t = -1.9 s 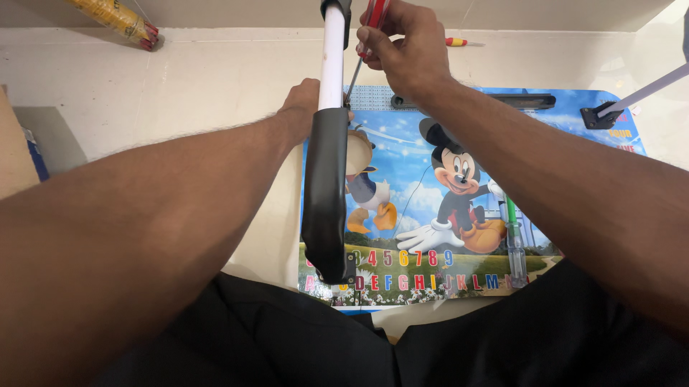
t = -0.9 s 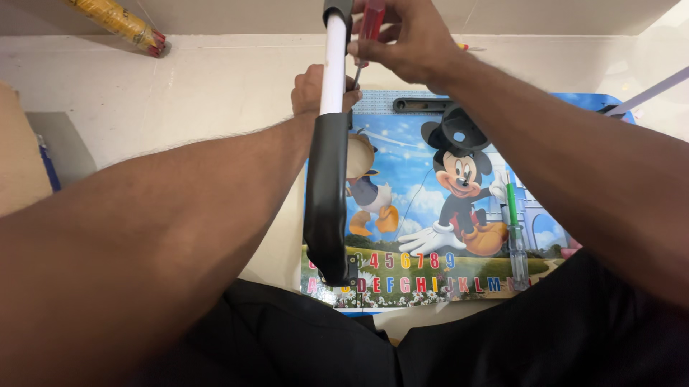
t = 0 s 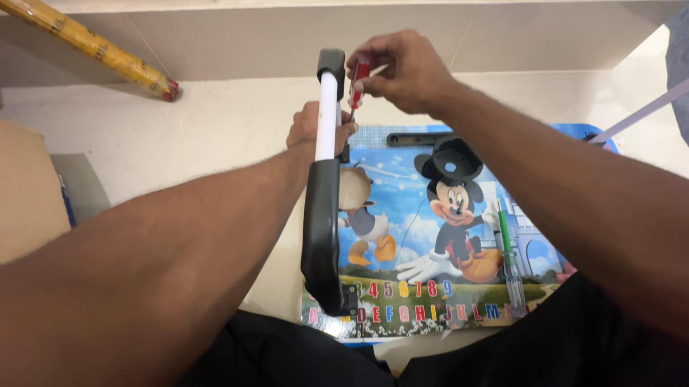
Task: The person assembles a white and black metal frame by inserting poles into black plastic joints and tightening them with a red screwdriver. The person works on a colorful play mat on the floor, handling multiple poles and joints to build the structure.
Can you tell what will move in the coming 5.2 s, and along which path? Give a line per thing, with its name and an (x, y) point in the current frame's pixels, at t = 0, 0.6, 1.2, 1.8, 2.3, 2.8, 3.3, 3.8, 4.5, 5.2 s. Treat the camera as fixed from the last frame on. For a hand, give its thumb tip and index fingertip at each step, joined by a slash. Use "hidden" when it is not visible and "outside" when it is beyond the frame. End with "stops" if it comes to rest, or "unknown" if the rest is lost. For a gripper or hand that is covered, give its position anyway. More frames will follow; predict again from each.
left hand: (355, 130)/(348, 123) (356, 123)/(349, 118) (360, 119)/(351, 115) (363, 119)/(350, 115) (363, 117)/(352, 113) (363, 120)/(350, 116) stops
right hand: (361, 88)/(354, 67) (361, 86)/(353, 61) (357, 82)/(347, 62) (366, 80)/(361, 57) (373, 76)/(364, 56) (368, 84)/(376, 56) (358, 76)/(383, 68) (362, 78)/(385, 68) (356, 82)/(380, 69) (357, 87)/(378, 77)

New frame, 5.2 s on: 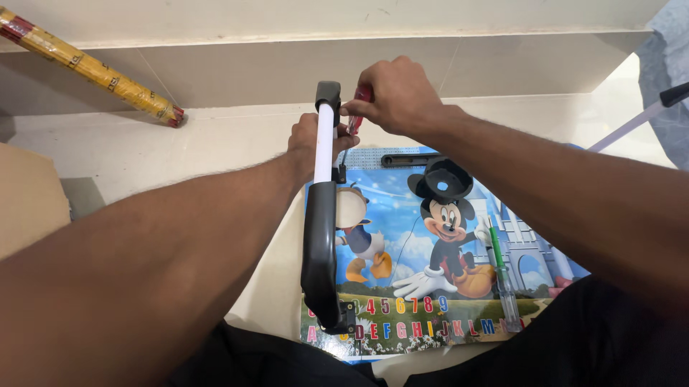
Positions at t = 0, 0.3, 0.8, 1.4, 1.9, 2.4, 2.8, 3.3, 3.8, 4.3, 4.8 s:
right hand: (349, 111)/(368, 101) (357, 106)/(370, 96) (364, 107)/(357, 85) (353, 112)/(351, 89) (356, 123)/(366, 102) (357, 113)/(372, 105) (354, 108)/(368, 99) (359, 106)/(358, 95) (360, 110)/(352, 87) (345, 107)/(355, 94) (354, 110)/(358, 97)

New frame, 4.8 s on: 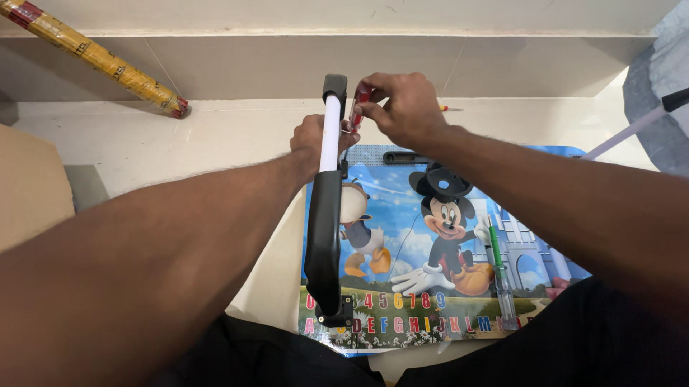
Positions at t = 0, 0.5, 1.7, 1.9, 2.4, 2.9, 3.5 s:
red-handled screwdriver: (356, 116) (358, 117) (358, 117) (360, 116) (386, 112) (405, 222) (399, 273)
left hand: (358, 141)/(346, 136) (357, 142)/(346, 139) (351, 142)/(347, 133) (347, 157)/(332, 131) (312, 148)/(309, 137) (347, 230)/(343, 231) (330, 296)/(330, 270)
right hand: (358, 110)/(363, 97) (361, 107)/(353, 90) (354, 103)/(366, 91) (358, 103)/(373, 96) (391, 89)/(402, 83) (419, 216)/(435, 218) (405, 296)/(424, 301)

